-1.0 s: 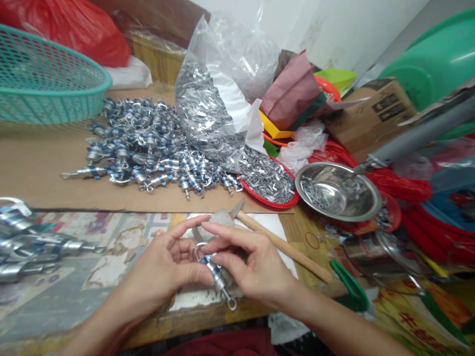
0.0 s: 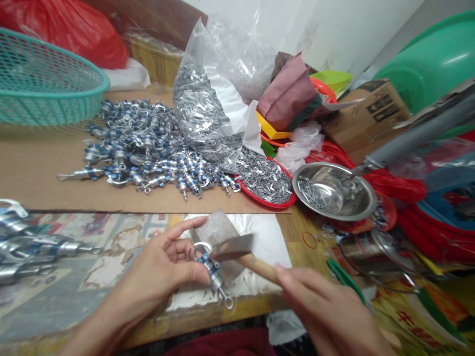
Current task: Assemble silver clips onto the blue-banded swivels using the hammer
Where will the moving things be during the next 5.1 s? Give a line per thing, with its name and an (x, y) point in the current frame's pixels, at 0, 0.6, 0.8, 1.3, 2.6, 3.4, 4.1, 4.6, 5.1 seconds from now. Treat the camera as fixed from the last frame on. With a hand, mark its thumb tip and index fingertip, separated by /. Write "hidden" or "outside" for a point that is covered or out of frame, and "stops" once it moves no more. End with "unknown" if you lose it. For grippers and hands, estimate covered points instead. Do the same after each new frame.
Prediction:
wooden-handled hammer: (269, 272) (275, 236) (265, 234) hidden (265, 235) (257, 274) (287, 268) stops
blue-banded swivel: (213, 273) (213, 274) (212, 274) (211, 273) (211, 273) (212, 277) (219, 266) (225, 258) (224, 258)
left hand: (216, 272)/(202, 220) (215, 267)/(212, 240) (207, 264)/(209, 252) (207, 263)/(208, 251) (206, 263)/(207, 251) (206, 263)/(207, 250) (207, 258)/(208, 263) (216, 254)/(220, 260) (216, 255)/(221, 254)
right hand: (302, 300)/(280, 268) (276, 250)/(268, 227) (263, 236)/(256, 225) (218, 216)/(216, 221) (259, 235)/(258, 225) (277, 290)/(254, 260) (213, 283)/(231, 225) (267, 199)/(261, 191) (264, 191)/(257, 192)

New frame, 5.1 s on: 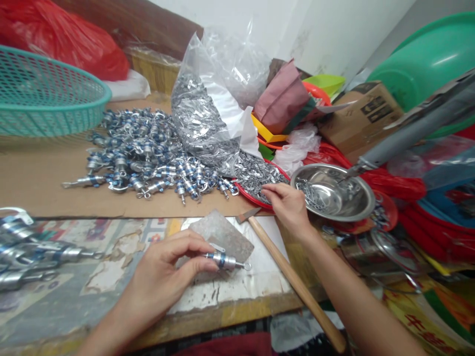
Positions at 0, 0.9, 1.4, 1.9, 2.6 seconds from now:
left hand: (214, 257)/(218, 256) (210, 251)/(215, 261) (213, 257)/(218, 252) (219, 263)/(203, 225) (216, 261)/(201, 222)
right hand: (262, 193)/(255, 194) (233, 276)/(217, 274) (228, 274)/(217, 270) (271, 198)/(262, 196) (216, 244)/(211, 249)

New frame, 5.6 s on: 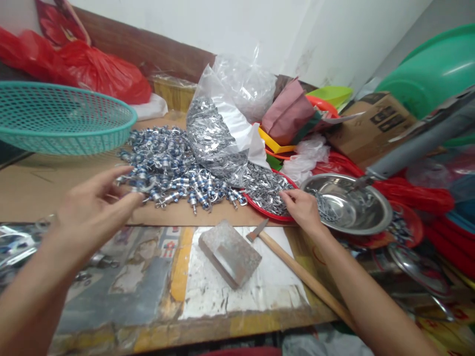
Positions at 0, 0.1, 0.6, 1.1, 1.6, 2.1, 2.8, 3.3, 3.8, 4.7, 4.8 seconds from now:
wooden-handled hammer: (295, 269) (295, 269) (295, 269) (295, 269) (295, 269) (295, 269) (295, 269) (295, 269) (288, 252) (284, 253) (284, 253)
blue-banded swivel: hidden (181, 218) (219, 269) (228, 274) (223, 280) (230, 277) (228, 276) (227, 277) (227, 275) (230, 273) (230, 270)
right hand: (278, 193)/(277, 198) (274, 200)/(269, 205) (234, 265)/(225, 261) (233, 294)/(233, 268) (240, 292)/(222, 289) (266, 220)/(258, 217) (241, 239)/(238, 239) (235, 251)/(227, 252) (290, 268)/(282, 247) (276, 224)/(270, 222) (275, 210)/(272, 208)

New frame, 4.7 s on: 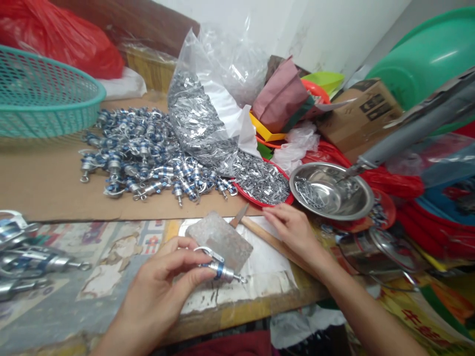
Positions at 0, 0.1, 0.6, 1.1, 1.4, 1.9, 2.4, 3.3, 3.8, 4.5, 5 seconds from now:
wooden-handled hammer: (273, 242) (273, 242) (273, 242) (273, 242) (273, 242) (273, 242) (273, 242) (273, 242) (269, 239) (273, 274) (277, 253)
blue-banded swivel: (217, 269) (217, 266) (220, 268) (215, 262) (219, 273) (219, 282) (216, 274) (214, 274) (215, 275) (217, 272) (222, 273)
left hand: (209, 266)/(215, 266) (208, 264)/(214, 265) (210, 268)/(221, 257) (212, 268)/(226, 257) (211, 266)/(219, 269) (217, 274)/(224, 276) (217, 266)/(205, 233) (216, 269)/(199, 229) (217, 268)/(198, 228) (218, 268)/(196, 227) (212, 270)/(216, 271)
right hand: (265, 213)/(259, 211) (264, 199)/(261, 197) (270, 188)/(266, 180) (234, 262)/(214, 275) (230, 294)/(220, 285) (235, 292)/(219, 293) (259, 195)/(250, 197) (211, 263)/(203, 264) (265, 240)/(265, 228) (294, 301)/(274, 268) (268, 212)/(262, 211)

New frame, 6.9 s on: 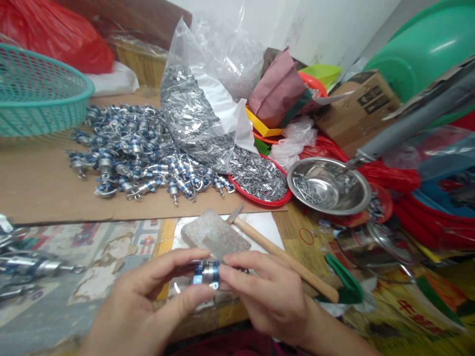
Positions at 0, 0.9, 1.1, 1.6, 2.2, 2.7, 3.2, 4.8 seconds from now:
wooden-handled hammer: (278, 253) (278, 253) (278, 253) (278, 253) (278, 253) (278, 253) (264, 242) (269, 234)
left hand: (208, 278)/(209, 263) (217, 272)/(199, 228) (216, 271)/(197, 227) (211, 272)/(205, 234) (210, 268)/(206, 232) (211, 267)/(201, 228) (212, 268)/(200, 228) (83, 184)/(70, 175)
right hand: (237, 281)/(215, 279) (257, 189)/(258, 186) (257, 187)/(258, 186) (223, 250)/(218, 253) (223, 253)/(216, 250) (223, 274)/(213, 257) (262, 239)/(259, 225) (266, 236)/(262, 227)

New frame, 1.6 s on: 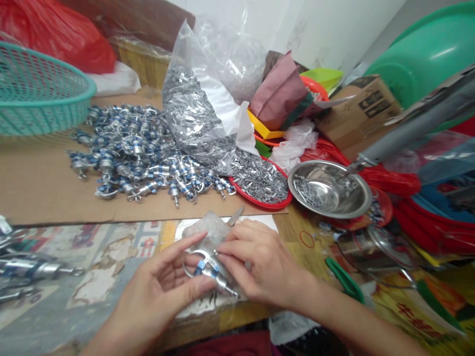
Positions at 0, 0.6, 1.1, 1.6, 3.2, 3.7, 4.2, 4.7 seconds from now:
wooden-handled hammer: (236, 217) (236, 217) (236, 217) (265, 245) (270, 237) (283, 247) stops
blue-banded swivel: hidden hidden hidden hidden hidden (87, 169) (215, 247) (217, 257)
left hand: (212, 276)/(205, 237) (211, 273)/(207, 236) (213, 271)/(202, 231) (214, 273)/(201, 231) (84, 186)/(71, 177) (113, 176)/(105, 165) (210, 253)/(214, 248) (205, 259)/(214, 252)
right hand: (224, 254)/(219, 257) (224, 257)/(218, 253) (225, 279)/(215, 261) (263, 242)/(260, 228) (266, 239)/(262, 230) (275, 201)/(271, 195) (267, 185)/(268, 181) (269, 180)/(269, 176)

